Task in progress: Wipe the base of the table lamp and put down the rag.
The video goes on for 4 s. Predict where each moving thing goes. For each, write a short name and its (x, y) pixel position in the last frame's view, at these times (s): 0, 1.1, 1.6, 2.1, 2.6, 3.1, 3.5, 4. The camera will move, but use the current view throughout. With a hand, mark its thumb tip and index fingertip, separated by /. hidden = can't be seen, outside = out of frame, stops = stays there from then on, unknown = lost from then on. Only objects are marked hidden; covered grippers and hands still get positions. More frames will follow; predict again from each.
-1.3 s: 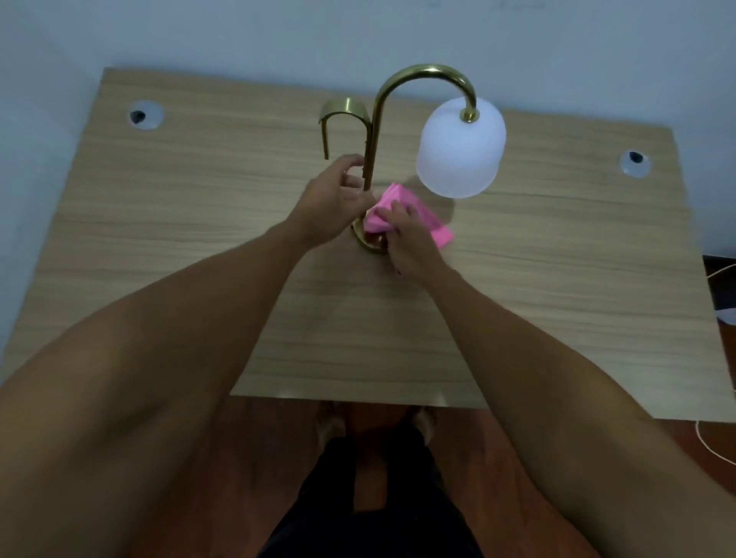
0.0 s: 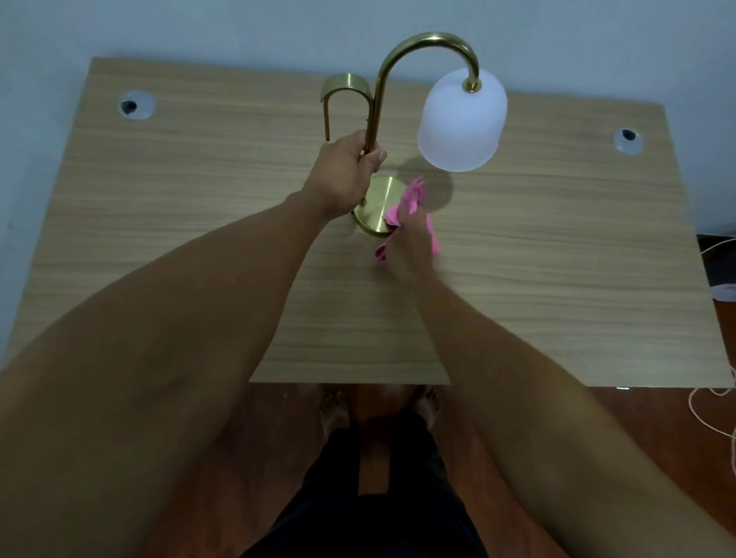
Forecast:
pink rag: (409, 213) (377, 222) (436, 203) (368, 242) (414, 208) (345, 223) (383, 223) (412, 203)
right hand: (396, 234)/(400, 211) (384, 252)/(370, 238) (432, 210)/(424, 196) (355, 262)/(354, 244) (413, 230)/(412, 198) (338, 259)/(336, 224) (384, 259)/(373, 238) (405, 233)/(400, 201)

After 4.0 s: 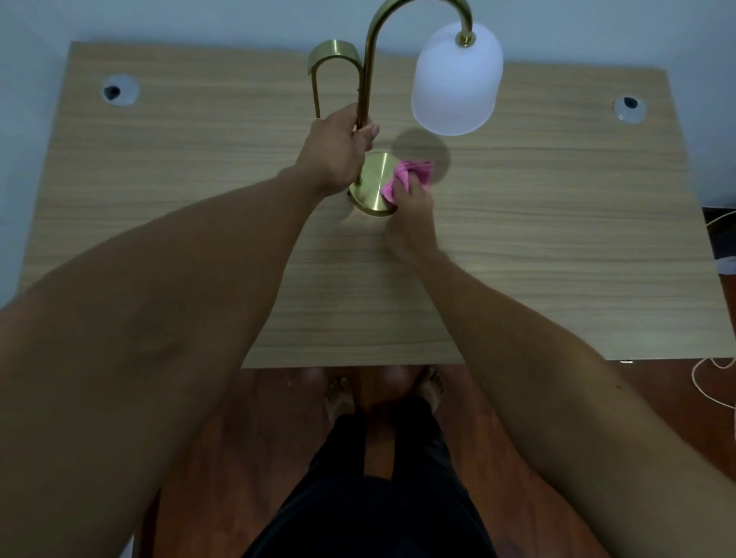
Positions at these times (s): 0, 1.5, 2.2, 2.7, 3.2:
pink rag: (408, 179) (341, 214) (380, 252) (428, 237) (540, 252)
left hand: (371, 121)/(370, 133) (371, 124)/(370, 137) (356, 222)/(356, 231) (397, 226)/(401, 225) (513, 234)/(518, 231)
right hand: (402, 211)/(396, 178) (337, 230)/(327, 216) (390, 224)/(376, 224) (465, 202)/(453, 197) (585, 232)/(562, 230)

